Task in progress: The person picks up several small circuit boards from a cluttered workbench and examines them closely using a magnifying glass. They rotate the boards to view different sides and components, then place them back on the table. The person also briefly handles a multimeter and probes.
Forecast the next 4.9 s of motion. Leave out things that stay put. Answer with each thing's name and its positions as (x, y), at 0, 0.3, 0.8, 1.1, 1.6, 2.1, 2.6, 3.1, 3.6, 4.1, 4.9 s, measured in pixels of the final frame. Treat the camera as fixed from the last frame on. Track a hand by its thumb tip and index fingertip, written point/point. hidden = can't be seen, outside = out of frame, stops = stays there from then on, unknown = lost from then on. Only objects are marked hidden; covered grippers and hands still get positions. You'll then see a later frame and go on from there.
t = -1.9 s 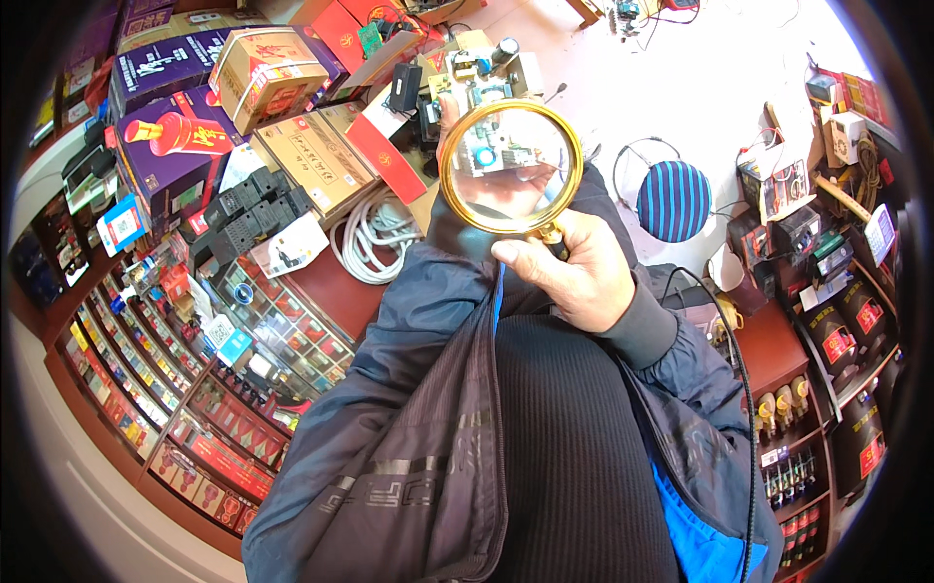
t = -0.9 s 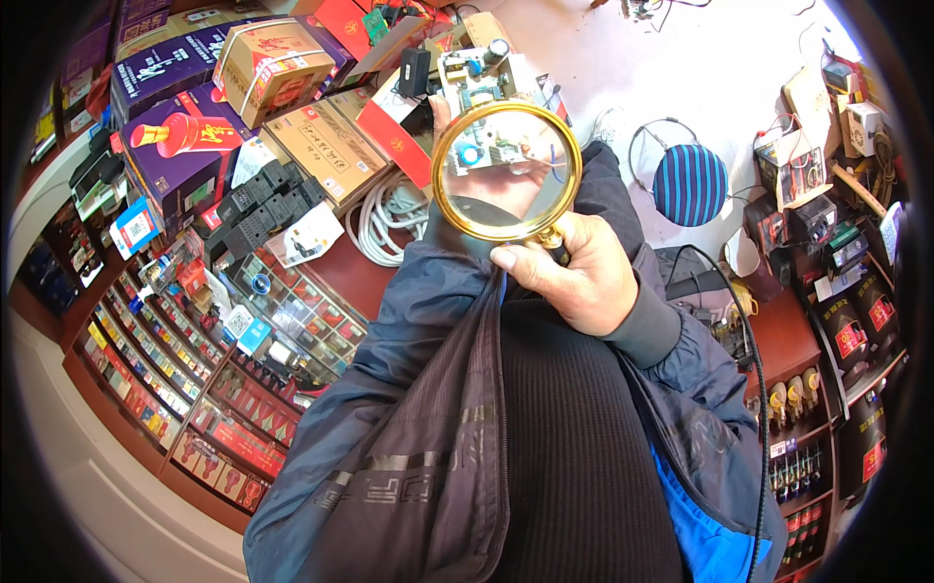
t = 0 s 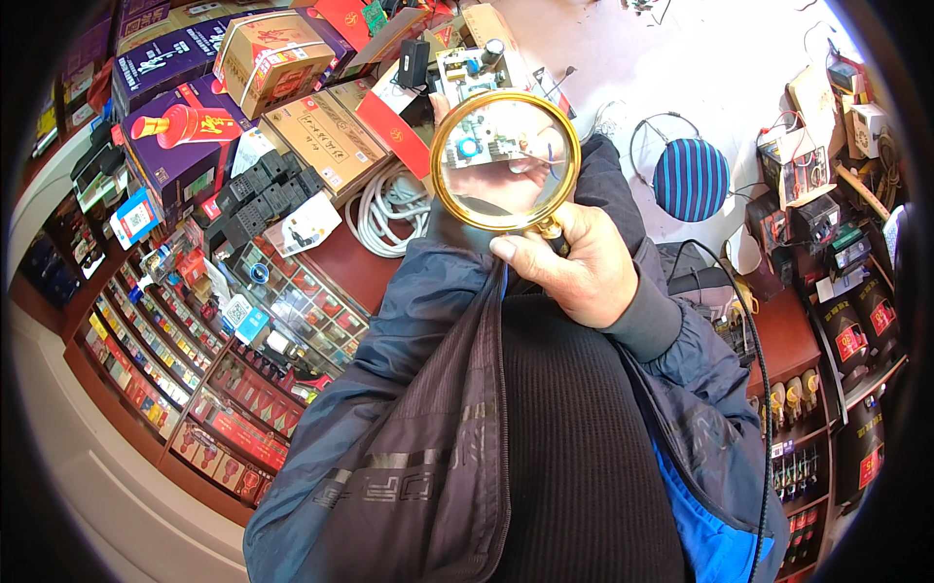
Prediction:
gold-rimmed magnifying glass: (505, 162) (508, 167) (510, 177) (511, 184) (511, 187) (512, 183) (507, 185) (507, 185) (508, 188) (524, 182) (497, 165)
white circuit board with green underside: (490, 105) (493, 109) (505, 121) (507, 127) (514, 134) (506, 131) (496, 131) (494, 134) (492, 131) (482, 113) (487, 117)
left hand: (427, 91)/(501, 77) (435, 99)/(504, 84) (446, 105)/(514, 85) (452, 108)/(516, 100) (455, 116)/(519, 121) (454, 110)/(520, 103) (447, 115)/(502, 105) (451, 112)/(508, 102) (450, 110)/(506, 96) (439, 110)/(500, 92) (445, 94)/(500, 87)
right hand: (502, 252)/(485, 219) (506, 255)/(491, 225) (512, 266)/(503, 248) (519, 277)/(506, 252) (519, 281)/(507, 253) (512, 275)/(507, 255) (508, 269)/(508, 259) (511, 270)/(507, 257) (511, 270)/(504, 257) (525, 261)/(516, 245) (502, 251)/(512, 253)

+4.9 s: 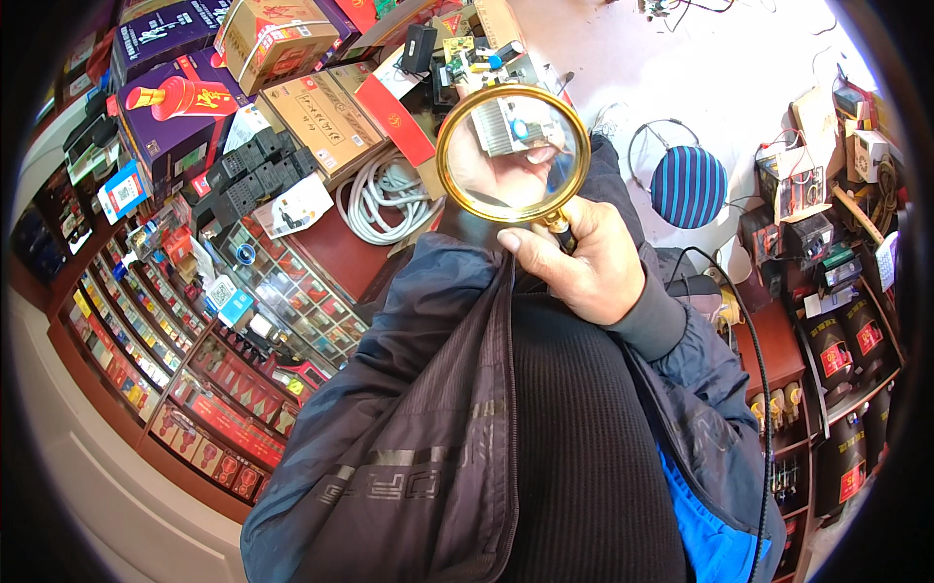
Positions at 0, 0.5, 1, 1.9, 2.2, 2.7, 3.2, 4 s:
gold-rimmed magnifying glass: (512, 153) (514, 152) (477, 181) (534, 157) (537, 159) (620, 81) (797, 45) outside
white circuit board with green underside: (508, 102) (495, 119) (369, 192) (392, 74) stops
left hand: (459, 77)/(515, 76) (457, 102)/(514, 98) (367, 199)/(398, 175) (397, 76)/(404, 99) (407, 106)/(416, 118) (485, 122)/(491, 110) (621, 54)/(627, 37) (578, 10)/(582, 3)
right hand: (511, 243)/(521, 246) (510, 236)/(507, 221) (482, 240)/(486, 238) (516, 190)/(520, 192) (519, 195)/(525, 202) (614, 143)/(615, 152) (793, 87)/(801, 110) (781, 25)/(805, 56)

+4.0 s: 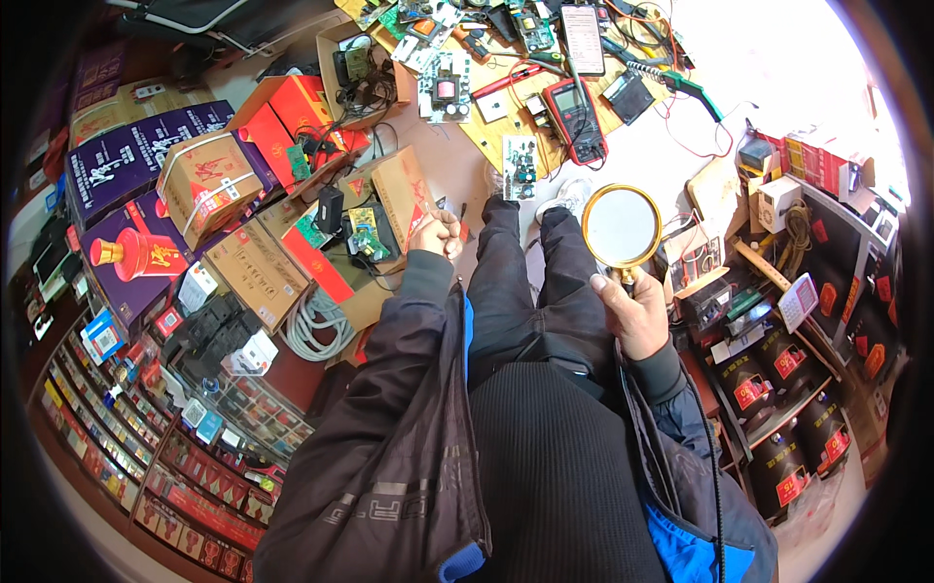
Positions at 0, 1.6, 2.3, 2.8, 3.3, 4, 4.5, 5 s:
gold-rimmed magnifying glass: (622, 226) (667, 224) (703, 202) (727, 191) (714, 182) (693, 169) (683, 173) (697, 181)
white circuit board with blue transformer: (520, 166) (513, 176) (542, 165) (530, 121) (515, 112) (498, 124) (494, 146) (500, 153)
left hand: (444, 229)/(449, 218) (511, 198)/(495, 197) (534, 198)/(515, 189) (514, 170)/(495, 153) (476, 159)/(474, 149) (455, 163)/(459, 166) (459, 183)/(456, 187) (482, 184)/(472, 194)
right hand: (599, 277)/(617, 301) (654, 269)/(676, 286) (676, 260)/(689, 281) (681, 251)/(690, 278) unknown

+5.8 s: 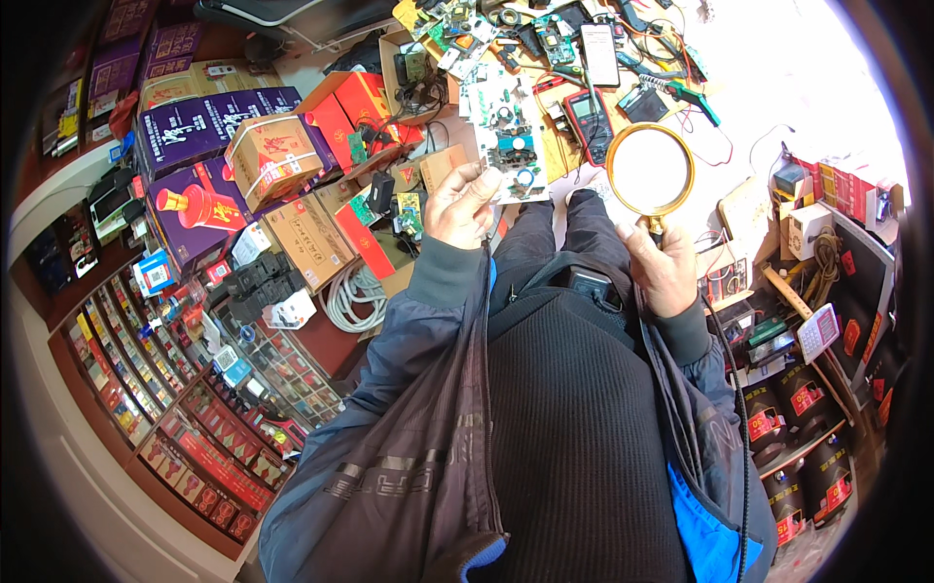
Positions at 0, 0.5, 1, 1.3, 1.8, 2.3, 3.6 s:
gold-rimmed magnifying glass: (649, 171) (647, 171) (647, 165) (650, 162) (651, 162) (626, 170) (527, 102)
white circuit board with blue transformer: (511, 143) (514, 148) (519, 147) (525, 143) (528, 171) (537, 158) (532, 150)
left hand: (488, 175)/(488, 170) (503, 184)/(494, 179) (505, 186)/(499, 182) (512, 184)/(503, 180) (514, 206)/(512, 206) (540, 192)/(539, 190) (420, 66)/(420, 68)
right hand: (625, 227)/(640, 251) (624, 226)/(640, 249) (625, 221)/(639, 240) (630, 218)/(643, 237) (638, 212)/(655, 231) (608, 213)/(629, 227) (506, 139)/(521, 149)

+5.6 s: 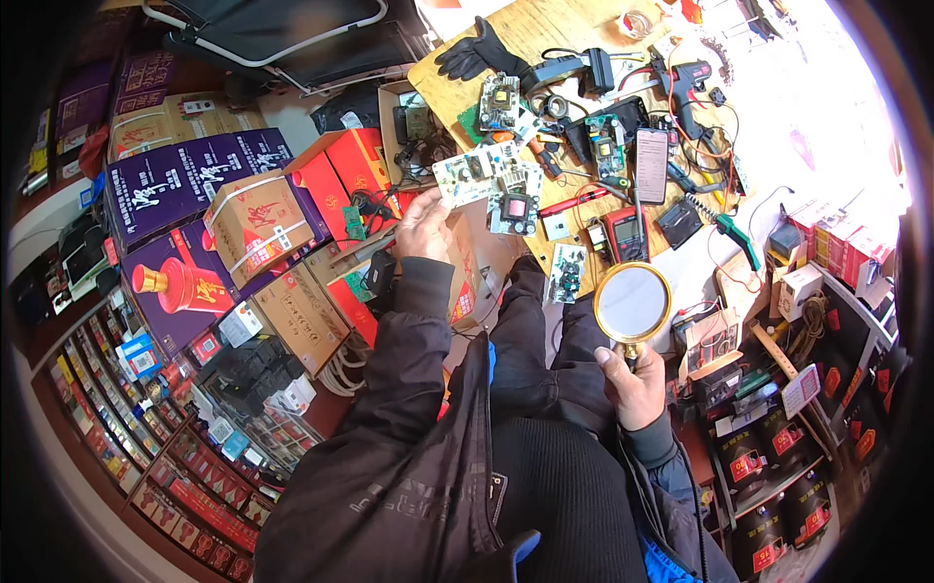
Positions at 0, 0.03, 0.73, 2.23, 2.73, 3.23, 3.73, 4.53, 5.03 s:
gold-rimmed magnifying glass: (632, 303) (633, 302) (609, 286) (613, 294) (618, 301) (619, 308) (617, 318) (626, 315) (618, 311)
narrow cream circuit board: (479, 172) (479, 172) (476, 174) (447, 93) stops
circuit board with small yellow transformer: (499, 102) (499, 102) (499, 102) (500, 100) (501, 110) (514, 144) (515, 172) (476, 88) (476, 92)
left hand: (444, 201)/(444, 191) (443, 201)/(444, 191) (444, 202)/(445, 194) (486, 117)/(480, 122) (485, 124)/(479, 122) (489, 175)/(483, 161) (491, 203)/(483, 183) (459, 99)/(459, 106) (490, 168)/(476, 157)
right hand: (603, 353)/(618, 372) (603, 353)/(618, 373) (580, 341)/(599, 360) (584, 342)/(600, 360) (588, 349)/(605, 367) (589, 355)/(601, 368) (588, 366)/(596, 375) (596, 359)/(614, 380) (588, 356)/(609, 376)

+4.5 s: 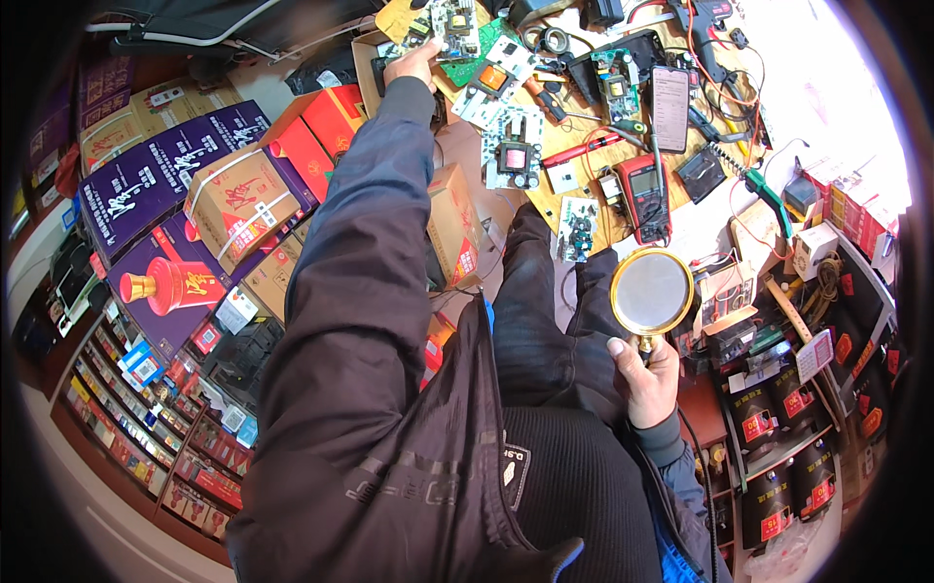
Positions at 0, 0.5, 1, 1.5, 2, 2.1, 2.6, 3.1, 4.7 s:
gold-rimmed magnifying glass: (651, 291) (642, 286) (650, 294) (674, 329) (732, 365) (738, 371) (781, 402) (781, 437) (814, 373)
white circuit board with orange transformer: (493, 80) (493, 81) (490, 101) (554, 209) (708, 412) (722, 429) (722, 478) (692, 508) (797, 442)
left hand: (437, 41)/(438, 49) (482, 115)/(464, 103) (478, 138)/(459, 122) (491, 218)/(489, 199) (592, 337)/(607, 321) (612, 352)/(626, 340) (651, 412)/(654, 395) (626, 439)/(632, 414) (728, 423)/(733, 386)
right hand: (616, 344)/(635, 367) (607, 340)/(630, 363) (614, 349)/(638, 373) (640, 382)/(658, 404) (699, 405)/(705, 418) (704, 409)/(709, 421) (741, 423)/(738, 427) (734, 450)/(733, 445) (785, 396)/(785, 382)

